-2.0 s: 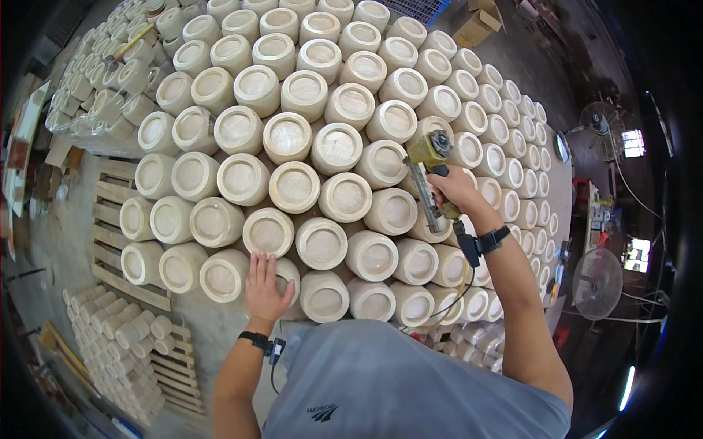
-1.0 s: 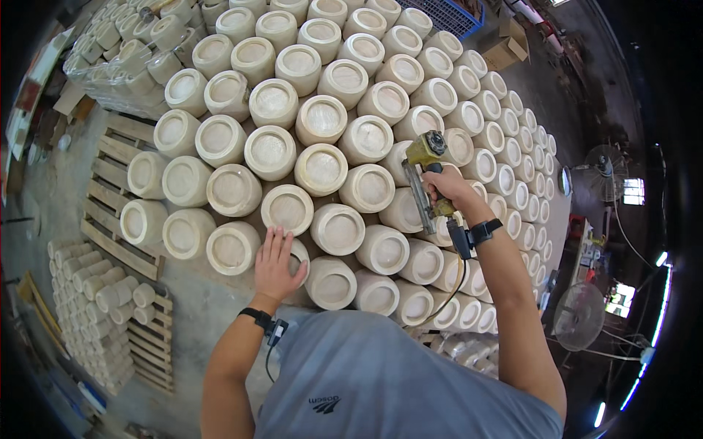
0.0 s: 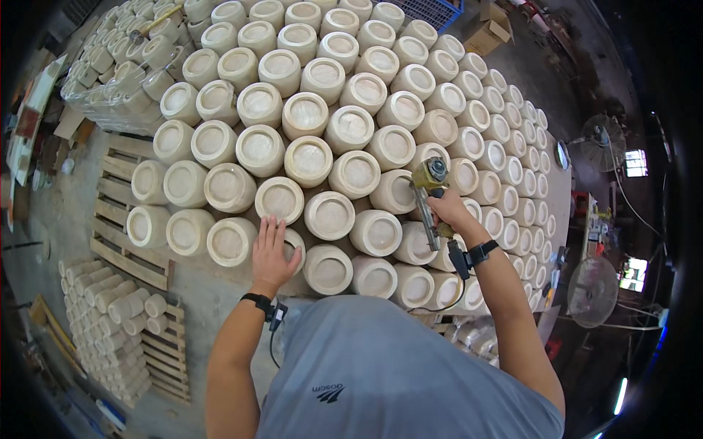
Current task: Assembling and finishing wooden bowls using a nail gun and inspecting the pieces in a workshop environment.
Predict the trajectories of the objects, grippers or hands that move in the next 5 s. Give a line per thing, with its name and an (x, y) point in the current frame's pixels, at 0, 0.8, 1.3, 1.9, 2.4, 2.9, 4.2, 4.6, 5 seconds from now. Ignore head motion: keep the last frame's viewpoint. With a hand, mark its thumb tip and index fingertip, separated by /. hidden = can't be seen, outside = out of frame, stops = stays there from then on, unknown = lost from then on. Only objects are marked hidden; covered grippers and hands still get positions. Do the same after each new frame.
yellow-green pneumatic nail gun: (429, 195) (415, 185) (382, 122) (378, 135) (391, 153) (395, 167) (372, 204) (364, 224) (381, 236)
left hand: (297, 249)/(282, 220) (299, 246)/(284, 216) (306, 251)/(288, 222) (307, 252)/(290, 224) (307, 249)/(291, 221) (305, 245)/(288, 217) (308, 239)/(292, 212) stops
right hand: (429, 201)/(432, 208) (411, 192)/(418, 203) (379, 127)/(386, 135) (377, 138)/(385, 144) (389, 159)/(397, 166) (390, 172)/(397, 179) (373, 213)/(380, 220) (364, 232)/(366, 233) (379, 248)/(383, 251)

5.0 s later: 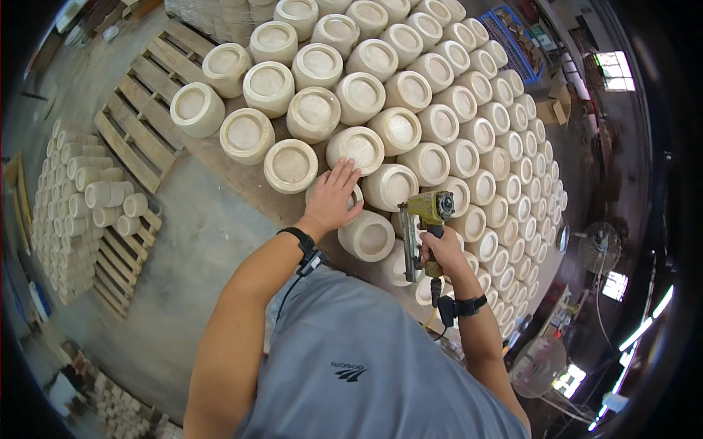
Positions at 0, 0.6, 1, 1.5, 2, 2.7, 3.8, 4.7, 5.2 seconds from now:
yellow-green pneumatic nail gun: (426, 227) (398, 237) (397, 233) (390, 256) (391, 251) (383, 183) (392, 197) (389, 169) (371, 175)
left hand: (359, 203)/(358, 169) (279, 264)/(274, 248) (248, 304)/(243, 301) (235, 267)/(233, 264) (240, 282)/(241, 283) (248, 296)/(250, 296) (210, 245)/(209, 239) (216, 148)/(223, 127) (267, 132)/(274, 101)
right hand: (420, 236)/(421, 241) (393, 246)/(394, 249) (392, 241)/(396, 249) (388, 267)/(391, 270) (387, 259)/(391, 265) (380, 191)/(385, 199) (387, 206)/(391, 212) (383, 178)/(382, 189) (367, 186)/(369, 197)

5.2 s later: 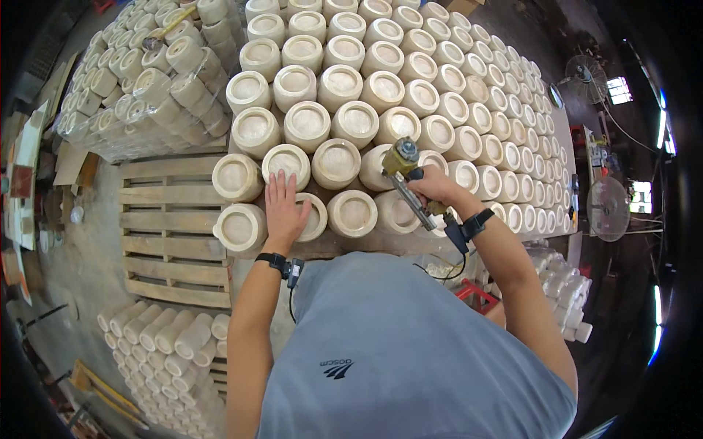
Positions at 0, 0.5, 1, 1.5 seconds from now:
yellow-green pneumatic nail gun: (405, 176) (410, 170) (430, 131) (421, 141)
right hand: (409, 185)/(415, 192) (412, 180)/(417, 185) (429, 140)/(432, 147) (423, 151)/(428, 161)

